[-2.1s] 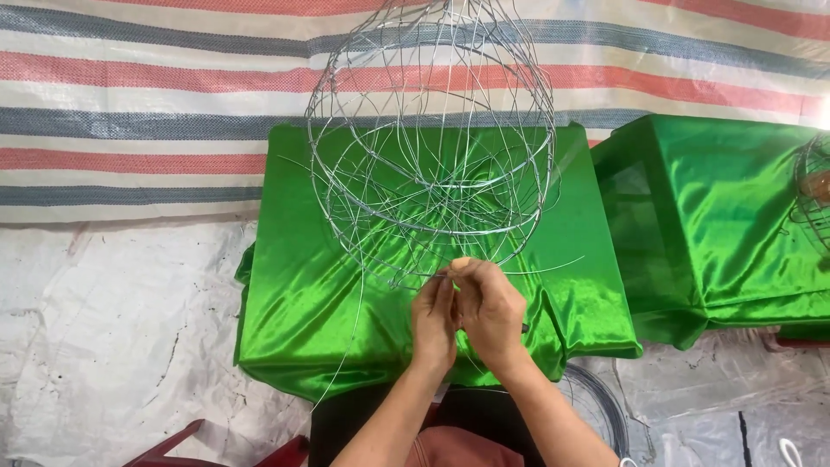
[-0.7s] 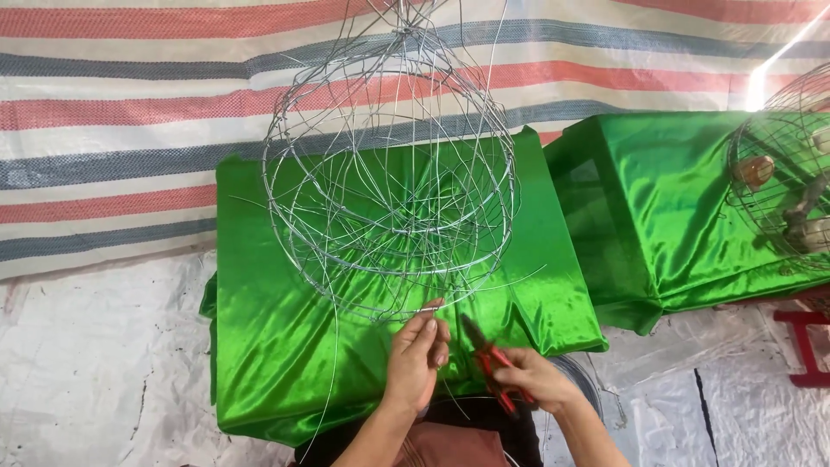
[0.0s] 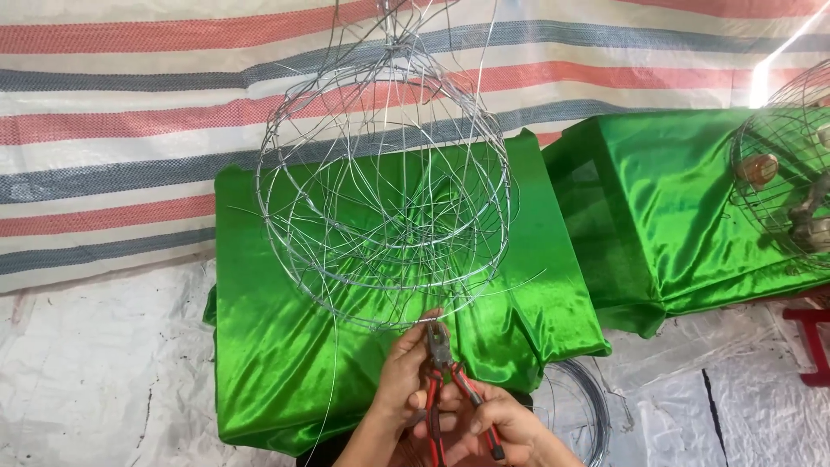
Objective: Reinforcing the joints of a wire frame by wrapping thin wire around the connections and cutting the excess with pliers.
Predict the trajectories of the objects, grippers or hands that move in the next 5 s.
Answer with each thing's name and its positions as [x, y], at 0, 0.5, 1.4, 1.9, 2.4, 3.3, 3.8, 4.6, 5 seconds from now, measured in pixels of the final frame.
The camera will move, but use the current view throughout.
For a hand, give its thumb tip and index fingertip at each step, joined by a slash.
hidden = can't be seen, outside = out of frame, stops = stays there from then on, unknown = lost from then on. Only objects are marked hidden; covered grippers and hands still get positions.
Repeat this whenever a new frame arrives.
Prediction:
round wire frame: [384, 182] [383, 186] [378, 186] [377, 190] [375, 191] [373, 185] [371, 178] [364, 179] [375, 195]
red-handled pliers: [445, 383] [446, 382] [494, 339] [475, 332] [471, 328] [468, 327] [464, 329] [465, 325] [483, 342]
left hand: [433, 337]/[442, 314] [436, 342]/[439, 318] [421, 344]/[418, 314] [421, 345]/[416, 313] [418, 346]/[419, 319] [415, 345]/[419, 320] [412, 345]/[414, 321] [419, 341]/[420, 319] [428, 348]/[431, 325]
right hand: [471, 433]/[442, 400] [458, 425]/[449, 402] [498, 353]/[499, 340] [508, 337]/[477, 313] [487, 327]/[484, 309] [488, 332]/[472, 317] [499, 326]/[454, 315] [470, 316]/[488, 302] [516, 352]/[487, 349]

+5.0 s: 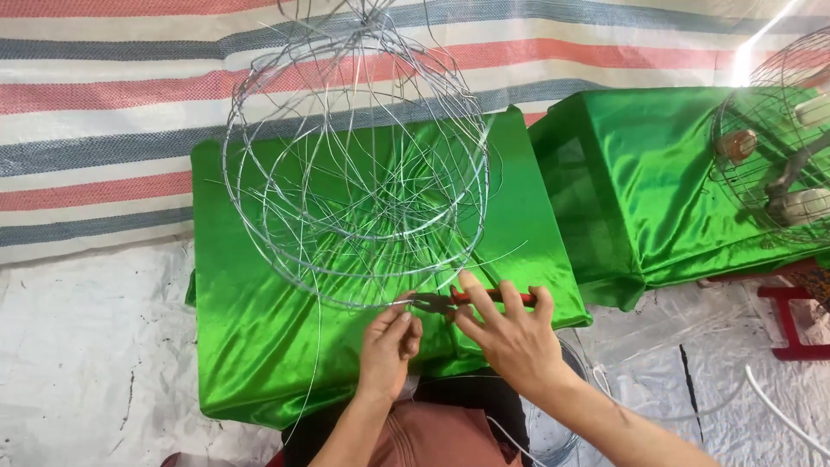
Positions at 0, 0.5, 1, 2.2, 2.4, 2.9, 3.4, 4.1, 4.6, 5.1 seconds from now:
red-handled pliers: [464, 304] [489, 315] [489, 302] stops
left hand: [411, 315]/[415, 293] [410, 315]/[415, 296] [414, 330]/[416, 308] [373, 314]/[359, 309] [386, 308]/[357, 285] [398, 297]/[375, 297] [399, 301]/[376, 297] [399, 303]/[377, 299] stops
right hand: [497, 315]/[468, 311] [519, 319]/[498, 309] [419, 317]/[416, 308] [414, 305]/[408, 301] [412, 305]/[405, 299] [408, 303]/[402, 304] [416, 303]/[411, 289] [408, 303]/[400, 295] [417, 301]/[414, 294] [408, 304]/[405, 296]

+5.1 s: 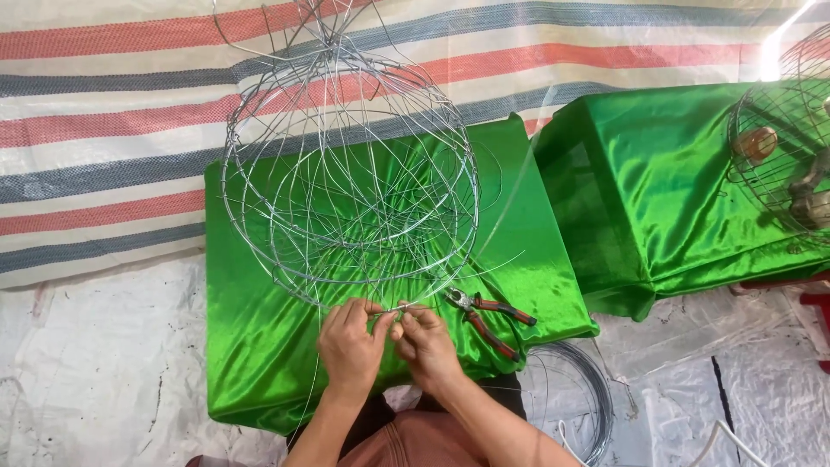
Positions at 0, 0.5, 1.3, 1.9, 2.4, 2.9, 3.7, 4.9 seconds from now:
left hand: [393, 314]/[376, 314] [392, 316]/[382, 314] [397, 316]/[387, 317] [401, 322]/[387, 311] [393, 319]/[385, 318] [402, 313]/[394, 316] [399, 317]/[391, 318] [397, 323]/[393, 323]
right hand: [403, 317]/[401, 309] [414, 309]/[407, 299] [413, 305]/[410, 308] [417, 318]/[417, 309] [414, 317]/[409, 308] [412, 318]/[409, 317] [409, 325]/[414, 320] [408, 330]/[408, 317]

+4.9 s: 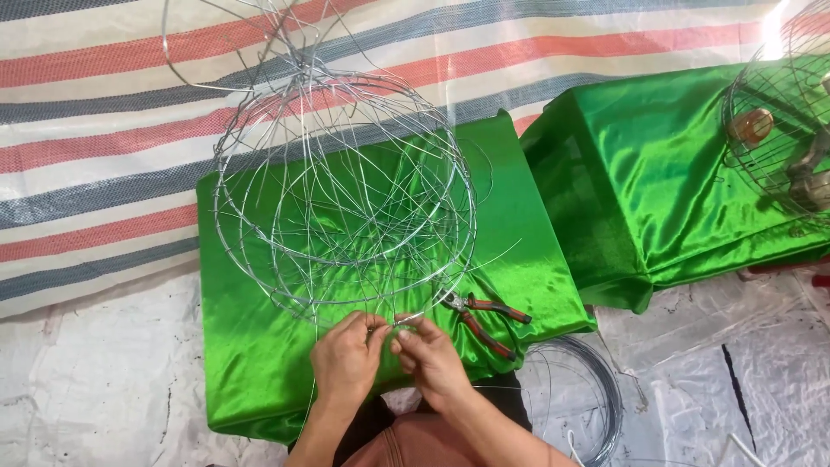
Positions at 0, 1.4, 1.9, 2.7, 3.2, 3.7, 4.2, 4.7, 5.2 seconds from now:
left hand: [388, 328]/[384, 328] [395, 330]/[387, 331] [384, 332]/[376, 333] [403, 327]/[377, 333] [404, 324]/[379, 331] [400, 328]/[381, 334] [400, 327]/[379, 332] [402, 333]/[380, 333] [401, 342]/[361, 319]
right hand: [399, 335]/[398, 321] [404, 334]/[403, 321] [432, 318]/[426, 306] [412, 334]/[408, 331] [410, 335]/[403, 327] [402, 334]/[397, 326] [402, 337]/[396, 325] [402, 338]/[398, 323] [407, 335]/[408, 317]

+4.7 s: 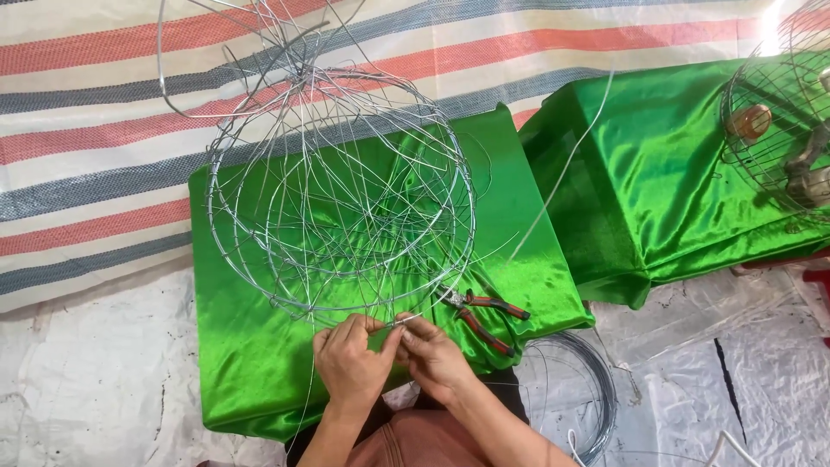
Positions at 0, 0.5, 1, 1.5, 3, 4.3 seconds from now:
red-handled pliers: [479, 311] [479, 311] [479, 311] [479, 311] [476, 330] [447, 321]
left hand: [402, 330]/[379, 330] [401, 339]/[361, 317] [421, 349]/[416, 322] [392, 344]/[391, 327] [396, 337]/[398, 323] [399, 339]/[399, 324]
right hand: [401, 335]/[397, 320] [407, 332]/[408, 314] [415, 329]/[418, 312] [393, 342]/[392, 317] [486, 346]/[480, 329] [474, 320]/[470, 304]

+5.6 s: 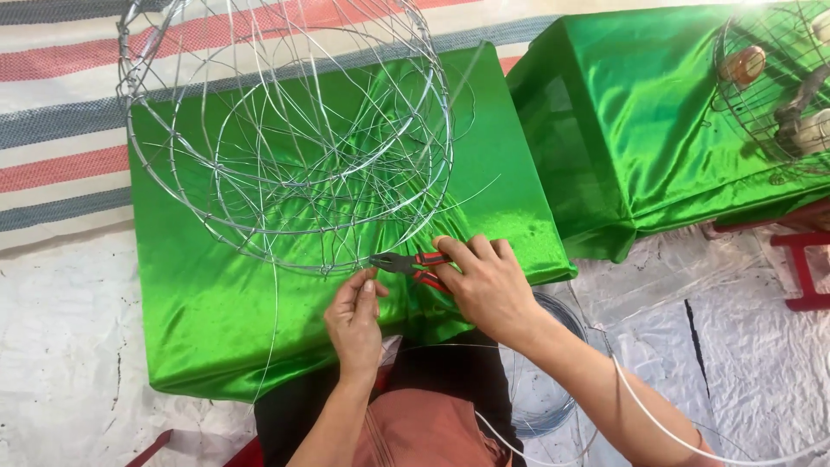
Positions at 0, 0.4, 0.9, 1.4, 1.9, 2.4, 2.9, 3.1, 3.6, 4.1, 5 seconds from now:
red-handled pliers: [421, 267] [422, 265] [425, 260] [425, 258] [403, 289] [384, 283] [387, 277] [379, 280] stops
left hand: [370, 284]/[376, 270] [373, 282]/[372, 259] [377, 269]/[375, 242] [372, 271]/[375, 252] [356, 277]/[366, 280] [340, 284]/[328, 280] [340, 271]/[337, 270] [339, 268]/[341, 266] stops
right hand: [440, 271]/[442, 270] [446, 270]/[447, 271] [471, 282]/[450, 273] [461, 278]/[443, 259] [416, 331]/[392, 292] [393, 326]/[367, 298] [392, 325]/[372, 298] [392, 326]/[371, 293] [392, 322]/[368, 281] [386, 320]/[366, 280] [384, 313]/[369, 281]

